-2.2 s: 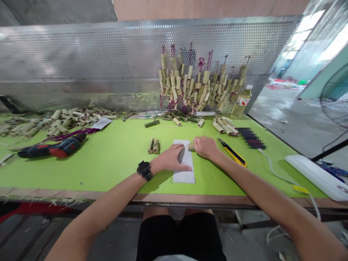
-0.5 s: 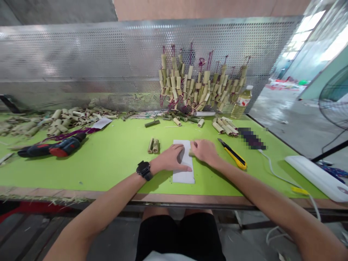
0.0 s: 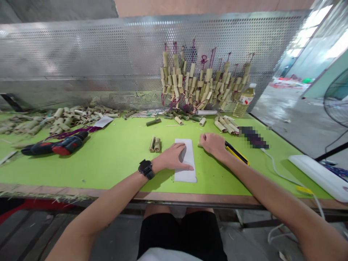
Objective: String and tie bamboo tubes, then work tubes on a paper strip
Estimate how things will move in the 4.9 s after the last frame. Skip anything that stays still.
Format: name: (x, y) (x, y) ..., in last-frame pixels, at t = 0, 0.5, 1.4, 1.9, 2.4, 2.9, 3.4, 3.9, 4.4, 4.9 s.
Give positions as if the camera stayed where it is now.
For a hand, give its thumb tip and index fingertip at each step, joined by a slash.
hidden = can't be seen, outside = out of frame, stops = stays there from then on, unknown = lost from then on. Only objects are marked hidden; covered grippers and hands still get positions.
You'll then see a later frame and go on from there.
pale bamboo tube: (200, 145) (199, 151) (190, 147) (192, 149) (193, 150) (193, 150) (190, 157) stops
left hand: (194, 170)/(188, 146) (194, 170)/(188, 147) (194, 170)/(189, 146) (194, 170)/(187, 145) (194, 169)/(187, 146) (194, 169)/(187, 147) (194, 168)/(186, 151) (194, 167)/(189, 152) (193, 160)/(190, 153) (194, 166)/(189, 150)
right hand: (201, 134)/(204, 144) (195, 135)/(199, 144) (189, 143)/(191, 145) (192, 138)/(193, 140) (200, 130)/(201, 139) (195, 137)/(196, 145) (184, 146)/(186, 152) (185, 143)/(188, 154) (187, 140)/(190, 150) (188, 144)/(194, 154)

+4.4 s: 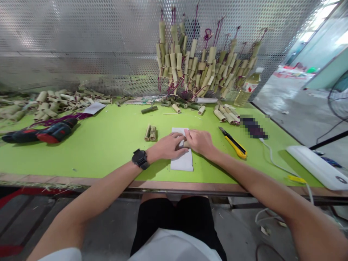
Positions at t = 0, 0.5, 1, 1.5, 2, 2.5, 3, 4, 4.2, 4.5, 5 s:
pale bamboo tube: (186, 144) (188, 145) (189, 143) (191, 143) (190, 144) (192, 144) (189, 137) (190, 144) (191, 137) (191, 137) (193, 141)
left hand: (190, 149)/(187, 143) (191, 155)/(187, 139) (191, 156)/(185, 140) stops
right hand: (184, 130)/(188, 140) (186, 133)/(191, 143) (186, 132)/(193, 142) (187, 133)/(193, 139) (186, 133)/(194, 139) (189, 134)/(196, 142) (189, 131)/(195, 139) (189, 133)/(195, 141) (191, 132)/(197, 141) stops

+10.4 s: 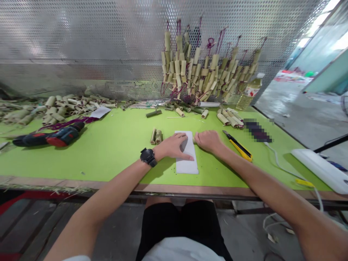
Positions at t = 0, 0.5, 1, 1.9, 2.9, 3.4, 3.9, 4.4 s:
left hand: (194, 161)/(189, 138) (193, 161)/(189, 138) (193, 162)/(189, 138) (193, 162)/(190, 139) (193, 162)/(190, 138) (193, 163)/(189, 138) (194, 162)/(190, 139) (190, 136)/(185, 138)

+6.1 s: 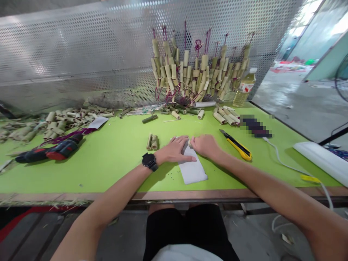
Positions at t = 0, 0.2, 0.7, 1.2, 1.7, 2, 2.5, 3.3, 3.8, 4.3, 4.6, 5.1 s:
white paper strip: (190, 161) (188, 160) (185, 159) (182, 158) stops
left hand: (197, 158)/(191, 139) (195, 161)/(191, 139) (192, 163)/(190, 140) (191, 166)/(189, 139) stops

